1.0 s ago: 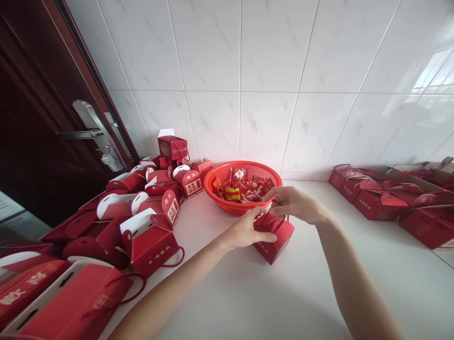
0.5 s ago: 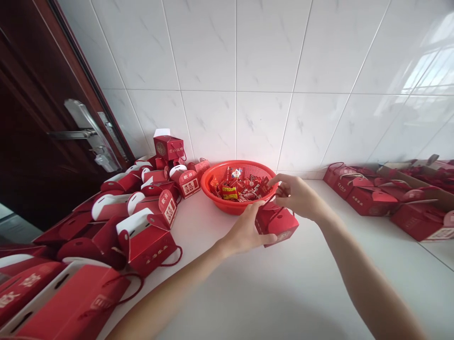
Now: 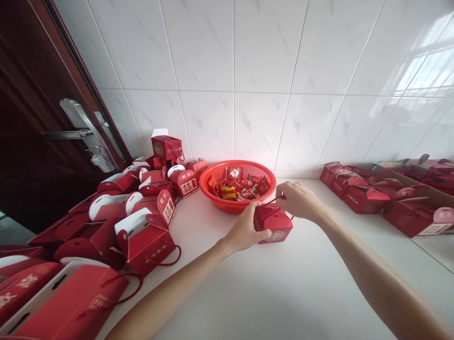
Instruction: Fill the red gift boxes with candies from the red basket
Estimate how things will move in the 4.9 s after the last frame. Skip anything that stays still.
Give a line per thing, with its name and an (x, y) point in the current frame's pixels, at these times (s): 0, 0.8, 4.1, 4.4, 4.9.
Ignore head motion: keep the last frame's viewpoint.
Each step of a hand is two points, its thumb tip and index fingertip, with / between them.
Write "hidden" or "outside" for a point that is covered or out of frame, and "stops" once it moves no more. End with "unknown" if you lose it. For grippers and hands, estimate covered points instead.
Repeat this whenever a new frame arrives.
closed red gift box with cord handle: (273, 224) (286, 222) hidden hidden hidden
open red gift box with white interior: (145, 244) (145, 244) (218, 246) (231, 241) (229, 238)
left hand: (272, 233)/(266, 206) (272, 231)/(266, 220) (203, 246)/(224, 230) (215, 246)/(230, 230) (214, 248)/(217, 216)
right hand: (283, 202)/(283, 204) (297, 195)/(293, 197) (225, 242)/(215, 243) (242, 240)/(256, 242) (252, 262)/(244, 228)

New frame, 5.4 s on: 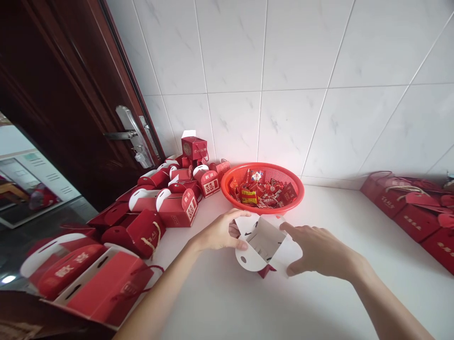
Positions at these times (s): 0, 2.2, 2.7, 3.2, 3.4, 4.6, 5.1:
left hand: (249, 251)/(252, 216) (265, 187)/(263, 180) (264, 188)/(264, 181) (263, 182)/(264, 177) (263, 180)/(265, 174) (256, 173)/(260, 173) (263, 177)/(262, 176)

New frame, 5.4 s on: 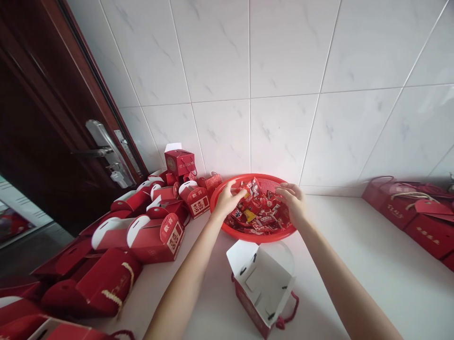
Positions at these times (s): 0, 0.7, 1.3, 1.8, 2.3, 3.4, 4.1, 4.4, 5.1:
handful of red wrapped candies: (282, 194) (281, 196) (279, 199) (280, 198) (280, 198) (271, 200) (279, 196) (281, 195) (283, 199)
left hand: (246, 190)/(241, 184) (265, 232)/(266, 223) (249, 191)/(251, 188) (257, 232)/(270, 210) (274, 228)/(269, 211) (269, 212)/(264, 203) unknown
right hand: (276, 188)/(280, 187) (278, 189)/(281, 186) (277, 191)/(279, 187) (278, 192)/(280, 187) (279, 192)/(281, 187) (263, 195)/(265, 196) (269, 189)/(274, 193) (277, 188)/(280, 189) (279, 191)/(278, 190)

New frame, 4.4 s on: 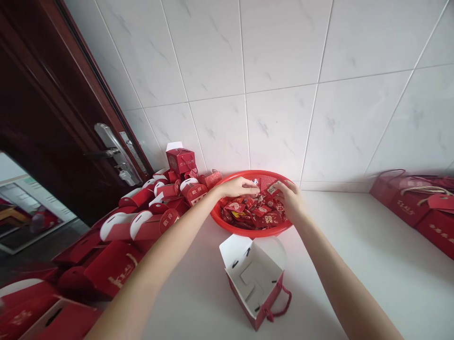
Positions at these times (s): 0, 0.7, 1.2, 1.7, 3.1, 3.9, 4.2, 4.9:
left hand: (259, 194)/(259, 196) (247, 191)/(245, 193) (239, 190)/(240, 189) (261, 205)/(258, 199) (237, 220)/(244, 213) (228, 215)/(239, 210) (240, 211)/(246, 206) (237, 199)/(247, 195)

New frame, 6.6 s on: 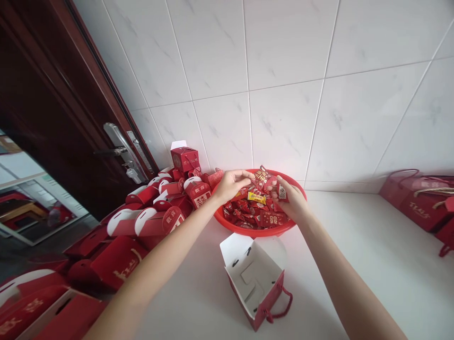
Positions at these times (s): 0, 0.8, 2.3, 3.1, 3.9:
left hand: (254, 181)/(253, 179) (257, 199)/(256, 197) (247, 197)/(250, 196) (250, 213)/(252, 210) (268, 188)/(266, 182)

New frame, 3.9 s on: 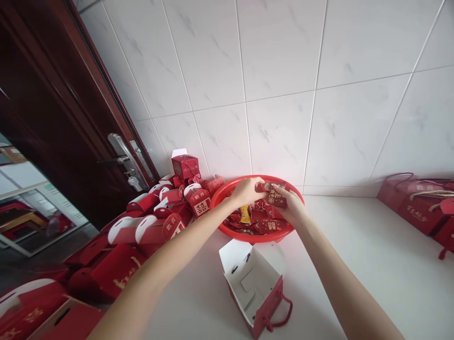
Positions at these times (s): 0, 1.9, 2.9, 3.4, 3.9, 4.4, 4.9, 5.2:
handful of red wrapped candies: (276, 196) (289, 195) (290, 195) (290, 195) (289, 195) (287, 195) (282, 197) (281, 196)
left hand: (267, 194)/(265, 188) (275, 215)/(275, 221) (281, 228)/(284, 226) (273, 213)/(270, 212) (255, 238)/(264, 233) (259, 223)/(265, 225) (257, 208)/(263, 201) (252, 210)/(257, 197)
right hand: (271, 185)/(273, 185) (288, 185)/(290, 185) (290, 186)/(292, 185) (288, 185)/(291, 186) (287, 185)/(289, 185) (284, 185)/(285, 185) (278, 186)/(279, 185) (277, 187)/(278, 186)

